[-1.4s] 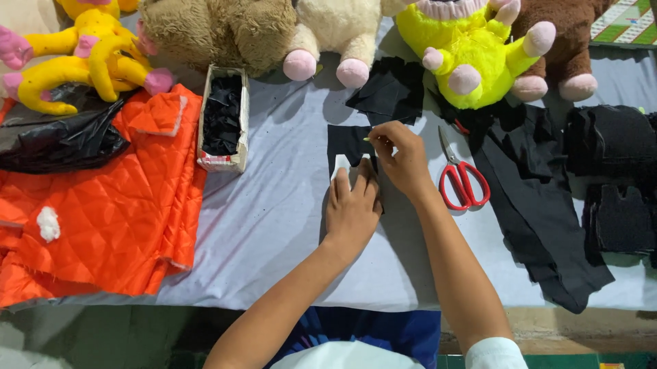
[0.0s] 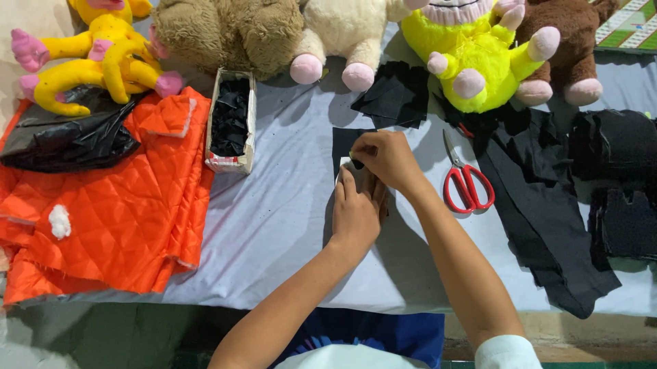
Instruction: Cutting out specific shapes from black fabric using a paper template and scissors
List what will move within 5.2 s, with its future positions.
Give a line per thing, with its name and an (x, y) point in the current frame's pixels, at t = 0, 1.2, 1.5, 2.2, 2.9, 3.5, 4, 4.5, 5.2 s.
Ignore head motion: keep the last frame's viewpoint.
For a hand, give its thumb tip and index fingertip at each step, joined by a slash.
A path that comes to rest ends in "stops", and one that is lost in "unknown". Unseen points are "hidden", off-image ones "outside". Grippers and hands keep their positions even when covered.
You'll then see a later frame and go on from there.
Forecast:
white paper template: (356, 181) (351, 183) (352, 186) (340, 187) (335, 190) (337, 196) (335, 192) (338, 193) (336, 207)
small yellow-green chalk: hidden hidden hidden (353, 164) (342, 170) (330, 177) (339, 171) (347, 165) hidden
left hand: (374, 203)/(357, 201) (375, 206)/(378, 178) (378, 203)/(378, 178) (373, 206)/(379, 174) (378, 212)/(378, 172) (373, 212)/(367, 214) (364, 214)/(366, 229) (372, 215)/(380, 175) (366, 204)/(357, 202)
right hand: (357, 155)/(353, 153) (367, 152)/(362, 150) (366, 153)/(362, 152) (350, 154)/(348, 154) (337, 158)/(331, 154) (335, 174)/(331, 174) (337, 162)/(335, 163) (337, 156)/(334, 157) (333, 184)/(326, 188)

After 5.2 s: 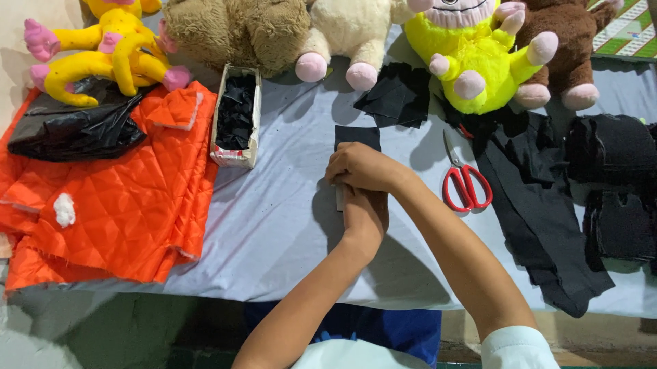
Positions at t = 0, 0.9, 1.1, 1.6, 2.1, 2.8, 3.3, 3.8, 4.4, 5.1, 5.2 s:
white paper template: (341, 197) (328, 146) stops
small yellow-green chalk: hidden (395, 137) (389, 144) (316, 125) (319, 134) stops
rectangular black fabric piece: (357, 138) (357, 138) (357, 138) (357, 138) (383, 172) (380, 152) (381, 160) (399, 140) (385, 142) stops
left hand: (367, 201)/(359, 199) (361, 133)/(361, 118) (385, 148)/(389, 140) (313, 135)/(316, 125) (378, 163)/(379, 145) (356, 129)/(354, 140) (370, 147)/(369, 150) (366, 137)/(363, 108) (367, 139)/(368, 134) (357, 138)/(373, 134) (359, 139)/(372, 132)
right hand: (335, 181)/(328, 184) (391, 138)/(395, 133) (380, 143)/(384, 139) (431, 125)/(429, 122) (447, 140)/(448, 136) (396, 134)/(382, 142) (383, 150)/(383, 148) (382, 150)/(383, 143) (452, 149)/(455, 146) (463, 169)/(474, 162) (457, 180)/(468, 168)

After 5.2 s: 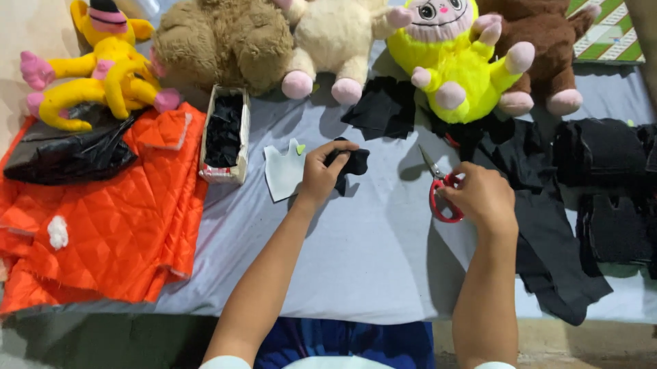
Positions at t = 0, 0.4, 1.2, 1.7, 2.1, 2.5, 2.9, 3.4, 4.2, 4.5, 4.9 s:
rectangular black fabric piece: (349, 163) (347, 163) (333, 147) (331, 139) (333, 139) (333, 139) (334, 139) (332, 139) (335, 140) (352, 156) (348, 158)
red-handled scissors: (440, 184) (430, 183) (390, 156) (375, 158) (371, 165) (369, 166) (367, 166) (365, 166) (382, 151) (381, 139) (379, 140)
left hand: (345, 155)/(356, 148) (349, 154)/(356, 151) (344, 136)/(340, 122) (342, 140)/(333, 114) (341, 140)/(331, 111) (346, 142)/(335, 113) (347, 143)/(337, 114) (348, 143)/(334, 113) (345, 143)/(334, 113) (368, 160)/(363, 129) (353, 145)/(357, 139)
right hand: (444, 191)/(455, 179) (426, 194)/(427, 178) (380, 172)/(377, 149) (373, 180)/(360, 160) (364, 187)/(354, 167) (363, 186)/(354, 171) (363, 185)/(355, 171) (361, 186)/(356, 169) (372, 168)/(373, 154) (368, 155)/(375, 137) (364, 165)/(371, 144)

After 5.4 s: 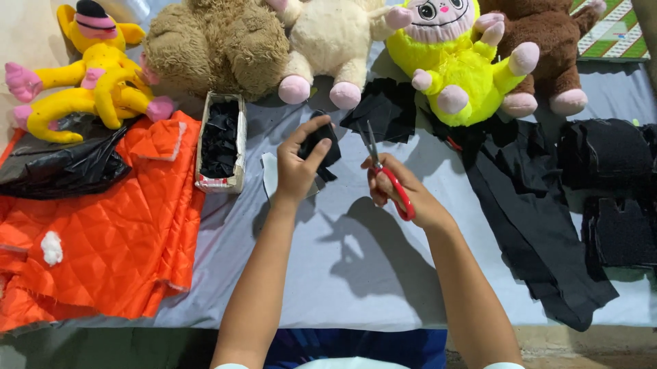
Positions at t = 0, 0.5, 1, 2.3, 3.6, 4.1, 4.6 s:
rectangular black fabric piece: (321, 146) (324, 149) (332, 151) (329, 150) (337, 159) (321, 155) (333, 158)
red-handled scissors: (381, 171) (367, 181) (365, 177) (365, 177) (395, 157) (362, 185) (367, 180)
left hand: (327, 138)/(329, 118) (336, 151)/(332, 116) (344, 153)/(338, 117) (342, 153)/(333, 115) (332, 140)/(344, 133) (333, 150)/(326, 125) (346, 162)/(337, 120)
right hand: (377, 172)/(364, 169) (359, 184)/(352, 185) (356, 185)/(352, 177) (354, 183)/(350, 177) (387, 155)/(380, 149) (357, 187)/(344, 192) (356, 182)/(350, 182)

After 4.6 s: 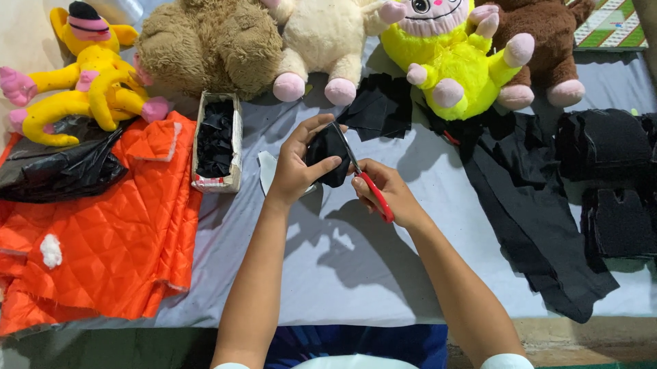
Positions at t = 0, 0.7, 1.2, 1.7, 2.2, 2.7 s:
red-handled scissors: (363, 176) (363, 174) (363, 174) (364, 174) (391, 156) (374, 177)
right hand: (352, 178)/(346, 179) (351, 181)/(347, 176) (352, 182)/(349, 177) (351, 180)/(348, 177) (380, 156)/(375, 154) (363, 180)/(365, 193)

